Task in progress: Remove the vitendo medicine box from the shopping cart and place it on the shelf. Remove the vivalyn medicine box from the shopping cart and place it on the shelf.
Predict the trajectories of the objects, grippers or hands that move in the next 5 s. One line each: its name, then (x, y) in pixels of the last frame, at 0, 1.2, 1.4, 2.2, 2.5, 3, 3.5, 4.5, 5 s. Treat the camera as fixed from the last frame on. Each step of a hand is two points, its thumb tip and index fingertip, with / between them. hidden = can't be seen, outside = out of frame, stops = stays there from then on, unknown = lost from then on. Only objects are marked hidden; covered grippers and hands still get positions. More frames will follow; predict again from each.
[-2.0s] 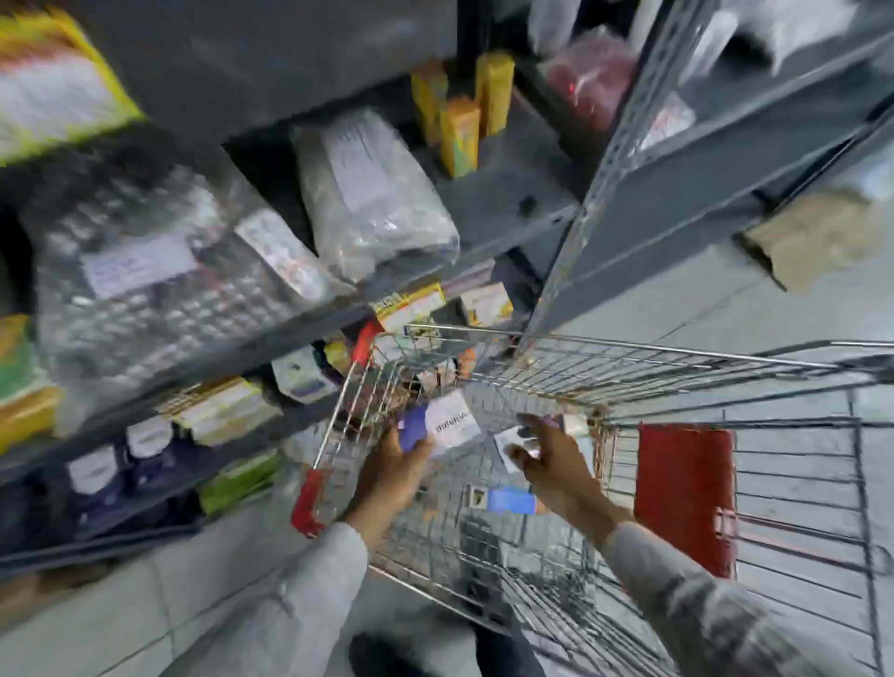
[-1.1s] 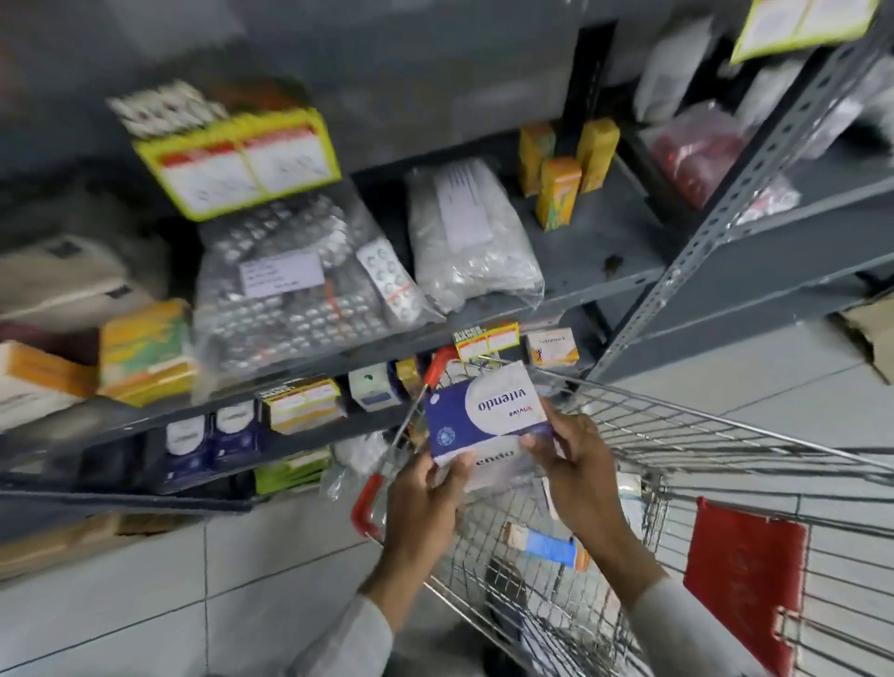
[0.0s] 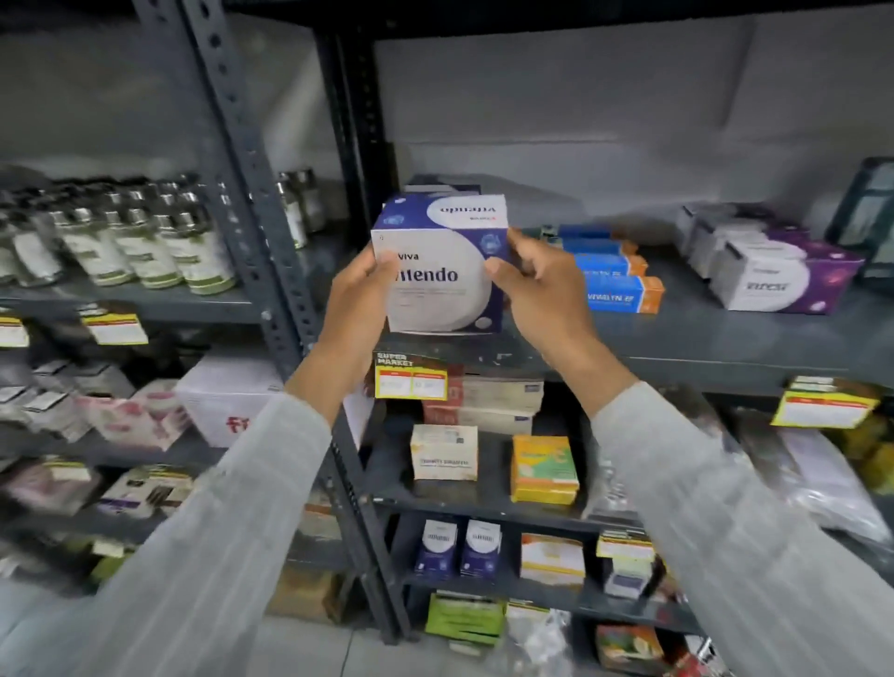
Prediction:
blue and white Vitendo box: (441, 265) (402, 279) stops
blue and orange Vivalyn box: outside outside outside outside outside (892, 569) (641, 313) (619, 322) (619, 322)
left hand: (391, 256)/(418, 241) (634, 466)/(645, 453) (789, 648)/(783, 628) outside outside (721, 467)/(710, 407) (559, 346)/(538, 323) (779, 643)/(777, 603) outside
right hand: (490, 257)/(491, 233) (746, 494)/(730, 477) outside/(858, 661) outside outside outside (680, 328)/(664, 280) outside/(888, 583) outside

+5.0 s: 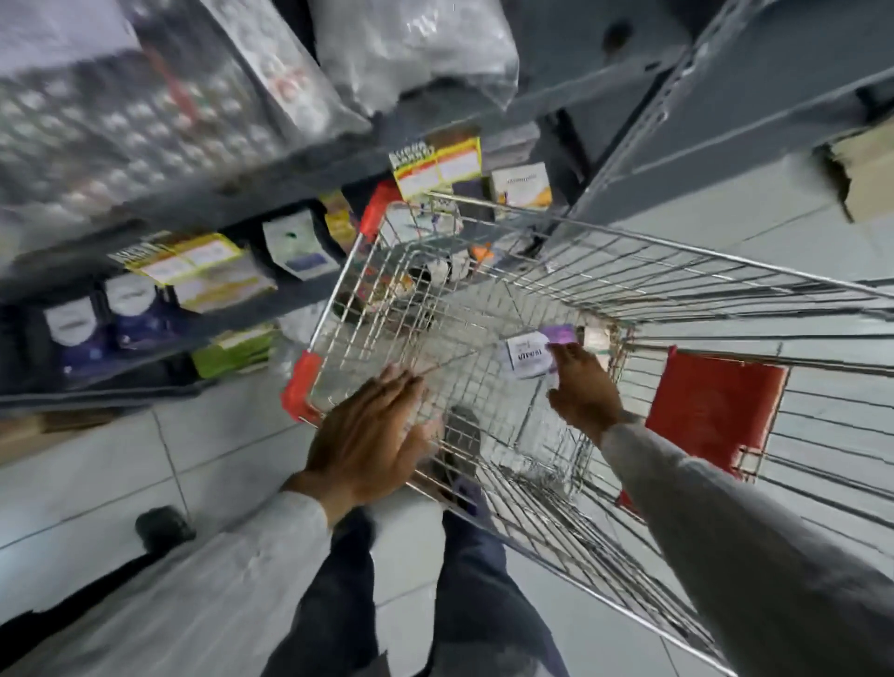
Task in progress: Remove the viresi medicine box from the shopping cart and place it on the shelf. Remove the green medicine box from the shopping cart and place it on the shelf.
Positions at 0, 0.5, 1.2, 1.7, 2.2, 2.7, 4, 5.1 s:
teal green and white box: (596, 339) (596, 339) (596, 339) (596, 339) (596, 339) (596, 339) (545, 359) hidden
right hand: (561, 392)/(548, 345) (545, 377)/(538, 329) unknown

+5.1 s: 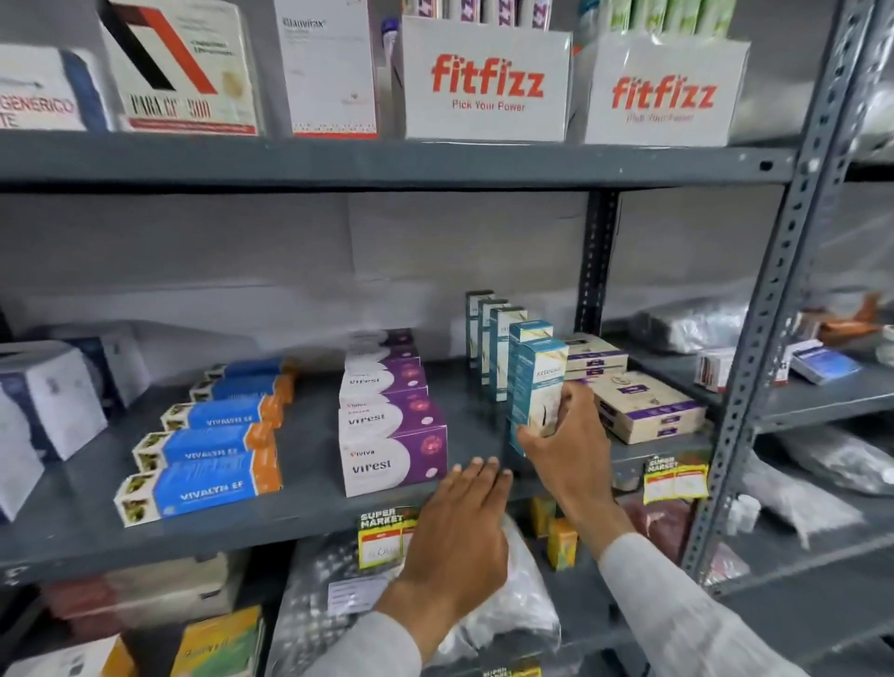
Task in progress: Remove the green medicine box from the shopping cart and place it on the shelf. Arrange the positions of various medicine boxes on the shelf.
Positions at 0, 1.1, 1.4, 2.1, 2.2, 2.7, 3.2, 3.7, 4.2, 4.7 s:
blue and white Vitendo box: (14, 463) (14, 463) (14, 463) (20, 463) (21, 465) (7, 464) outside stops
blue and orange Vivalyn box: (198, 486) (198, 486) (198, 486) (198, 486) (198, 486) (198, 486) (199, 485) (209, 482) (176, 487) (172, 490)
left hand: (502, 513)/(506, 456) outside outside outside outside outside (42, 527)/(74, 493) (49, 532)/(83, 492) (51, 537)/(81, 495) (58, 533)/(78, 500)
right hand: (517, 429)/(555, 398) (139, 515)/(133, 473) outside outside outside outside (232, 466)/(248, 435) (230, 492)/(229, 451) (207, 498)/(210, 461) (246, 448)/(242, 420)

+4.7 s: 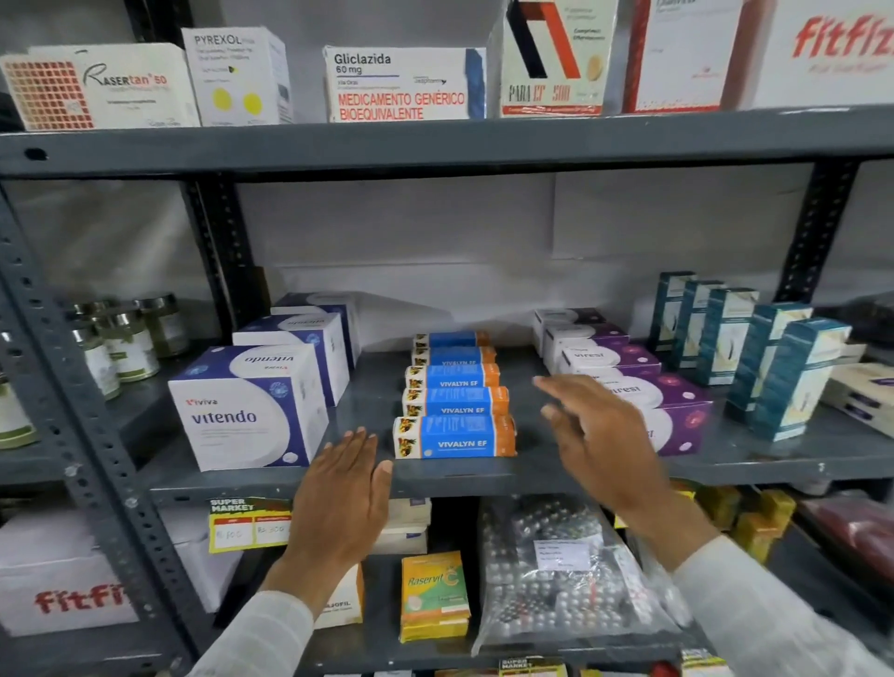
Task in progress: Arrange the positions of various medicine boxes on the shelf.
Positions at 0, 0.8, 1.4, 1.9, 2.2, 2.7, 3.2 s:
purple and white Virest box: (662, 415) (635, 415) (646, 419) stops
teal green and white box: (800, 378) (800, 378) (800, 378) (805, 374) (801, 373) (820, 373) (818, 374)
left hand: (386, 462)/(373, 438) (385, 458)/(374, 434) (421, 422)/(406, 381) (599, 472)/(567, 440) stops
right hand: (552, 405)/(540, 380) (595, 437)/(675, 391) (679, 415)/(744, 373) (766, 425)/(838, 379) (765, 415)/(821, 389) (775, 419)/(838, 394) (777, 421)/(831, 395)

